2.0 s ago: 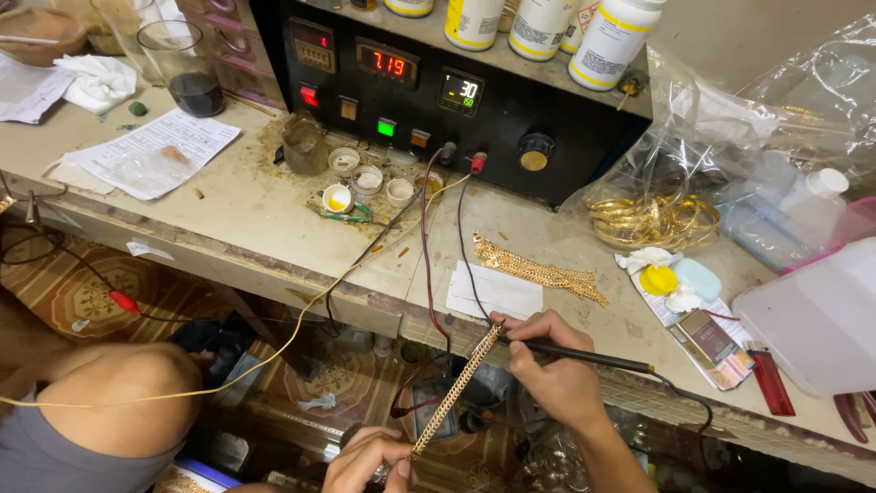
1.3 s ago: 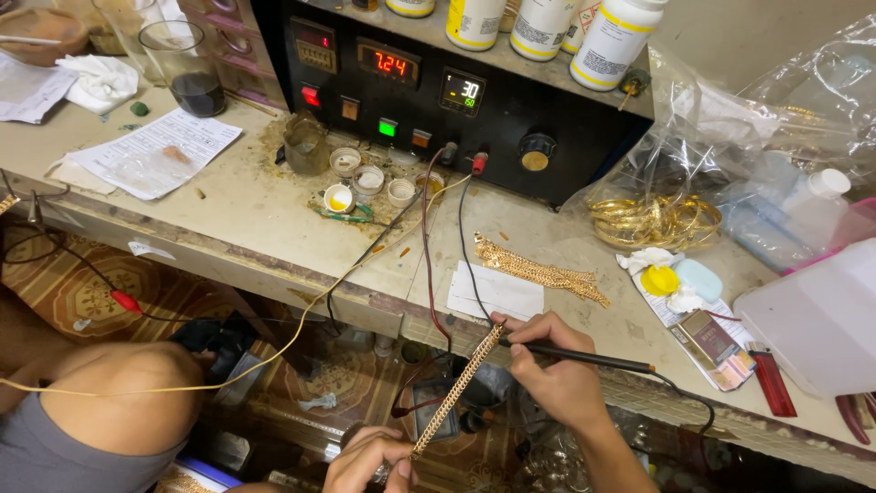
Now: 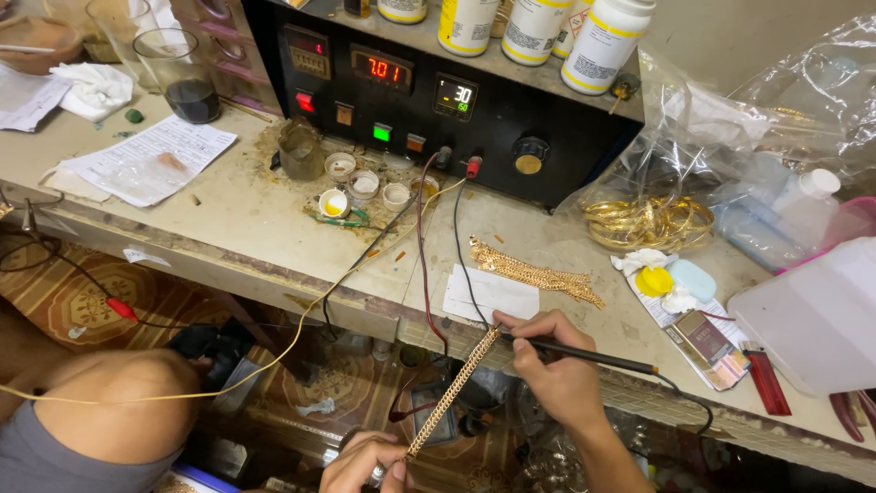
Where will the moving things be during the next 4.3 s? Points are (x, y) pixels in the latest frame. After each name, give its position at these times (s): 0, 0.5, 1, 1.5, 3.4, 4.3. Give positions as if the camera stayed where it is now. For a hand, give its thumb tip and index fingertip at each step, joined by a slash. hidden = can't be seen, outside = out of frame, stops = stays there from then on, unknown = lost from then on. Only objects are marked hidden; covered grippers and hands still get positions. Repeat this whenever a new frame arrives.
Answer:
black wired plating pen: (580, 353) (579, 355) (577, 355) (576, 355) (688, 319) (517, 394)
small crumpled white tissue: (679, 301) (679, 301) (679, 301) (679, 301) hidden (491, 338)
left hand: (398, 456)/(410, 471) (397, 454)/(410, 468) (398, 453)/(409, 469) (397, 451)/(409, 466) (399, 451)/(409, 451) (418, 467)/(427, 476)
right hand: (514, 340)/(514, 341) (511, 341)/(512, 341) (511, 340)/(511, 339) (511, 341)/(511, 340) (661, 306)/(688, 283) (498, 355)/(496, 339)

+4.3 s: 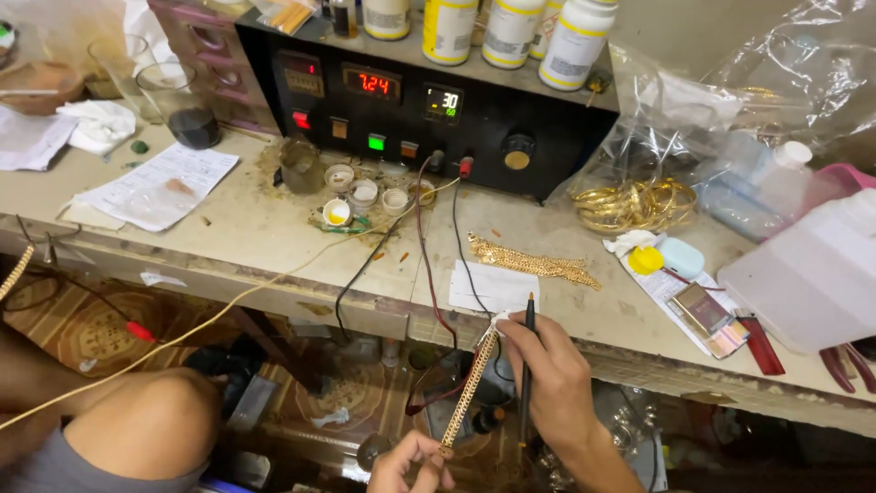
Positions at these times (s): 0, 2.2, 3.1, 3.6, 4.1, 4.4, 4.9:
gold chain bracelet: (469, 388) (477, 383) (471, 344) (562, 298) stops
black wired plating pen: (527, 373) (684, 344) (583, 323) (643, 359) (578, 283) (570, 282) (616, 218)
small crumpled white tissue: (498, 322) (731, 301) stops
left hand: (441, 453)/(450, 462) (284, 225)/(288, 221) (352, 230)/(344, 237) (476, 290)/(482, 302) (507, 254)/(503, 255) (502, 255)/(500, 256) (540, 208)/(545, 209)
right hand: (506, 339)/(503, 324) (657, 295)/(674, 273) (530, 314)/(522, 298) (608, 341)/(601, 319) (556, 265)/(551, 261) (553, 265)/(545, 257) (566, 198)/(560, 175)

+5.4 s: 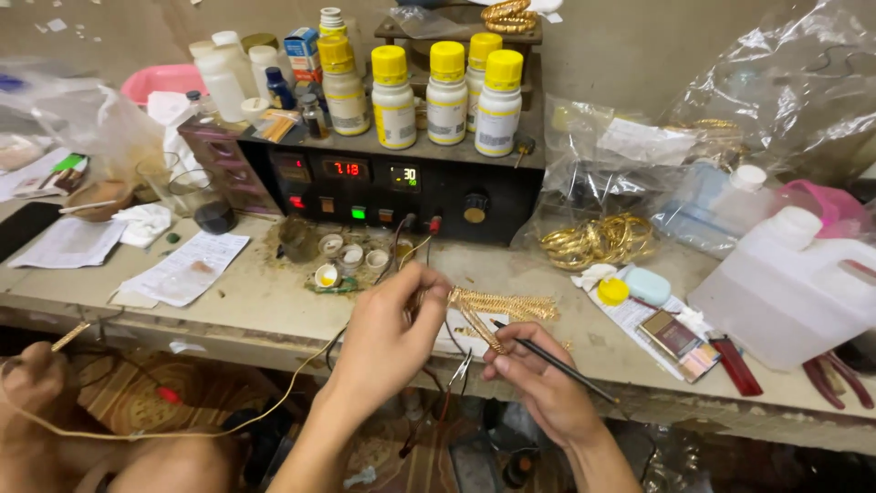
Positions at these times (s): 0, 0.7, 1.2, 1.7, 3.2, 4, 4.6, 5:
gold chain bracelet: (474, 320) (431, 400) (457, 414) (486, 412) (499, 433) (469, 448) stops
black wired plating pen: (554, 362) (492, 375) (536, 343) (403, 239) (479, 250) outside outside outside
left hand: (434, 295)/(442, 303) (404, 455)/(415, 430) outside/(427, 449) (145, 404)/(167, 393) (74, 355)/(78, 362) (54, 375)/(50, 378) (43, 383)/(45, 387) (50, 382)/(50, 382)
right hand: (495, 365)/(494, 339) (461, 365)/(448, 348) (499, 332)/(484, 301) (381, 240)/(382, 231) (422, 251)/(424, 245) outside stops

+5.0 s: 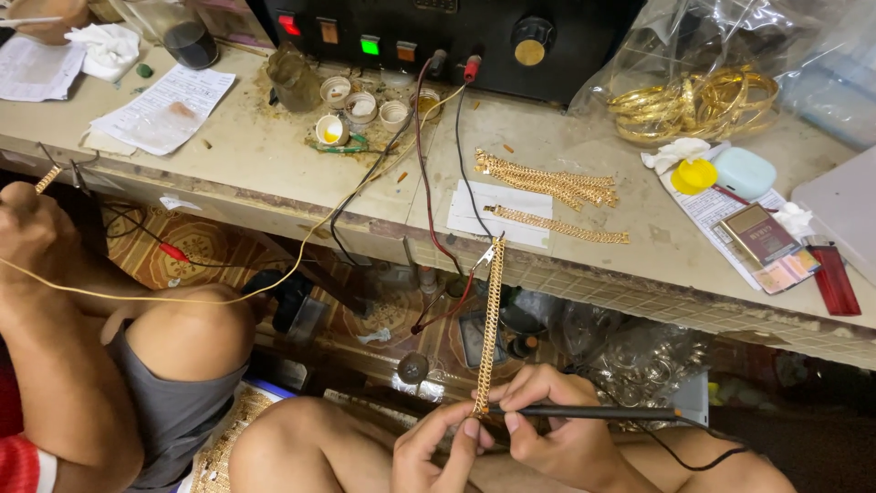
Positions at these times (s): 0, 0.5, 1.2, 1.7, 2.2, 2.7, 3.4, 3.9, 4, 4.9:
black wired plating pen: (586, 411) (586, 409) (585, 406) (584, 406) (583, 391) (582, 390) (583, 390) (586, 390) (586, 390) (585, 380)
left hand: (48, 225)/(49, 225) (46, 221)/(45, 219) (45, 215)/(44, 214) (48, 212)/(49, 212) (51, 219)/(55, 221) (52, 218)/(51, 215) (56, 222)/(58, 217) (53, 216)/(53, 213) (55, 217)/(57, 213) (59, 202)/(56, 188)
right hand: (504, 413)/(509, 408) (505, 412)/(510, 408) (506, 408)/(509, 403) (504, 409)/(509, 406) (511, 396)/(512, 391) (507, 394)/(512, 391) (509, 392)/(512, 388) (511, 394)/(514, 388) (510, 393)/(514, 388) (514, 384)/(518, 382)

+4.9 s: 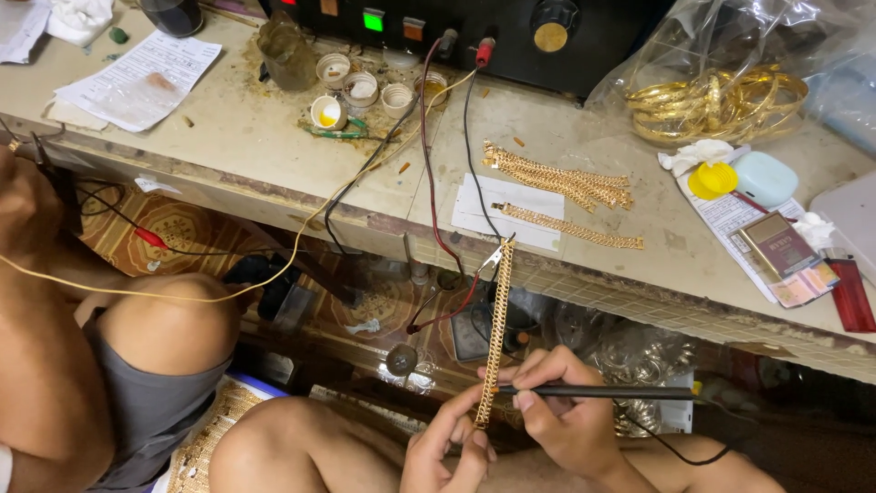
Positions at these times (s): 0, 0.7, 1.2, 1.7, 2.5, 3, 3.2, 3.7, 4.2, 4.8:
left hand: (25, 177)/(21, 161) (29, 164)/(19, 150) (30, 172)/(20, 154) (34, 183)/(26, 158) (480, 433)/(491, 382) (483, 432)/(494, 381) (483, 431)/(493, 381) (485, 429)/(491, 367) stops
right hand: (520, 393)/(523, 390) (518, 395)/(521, 393) (519, 392)/(521, 389) (518, 388)/(521, 385) (519, 389)/(525, 390) (522, 389)/(524, 385) (523, 390)/(526, 389) (525, 377)/(527, 376) stops

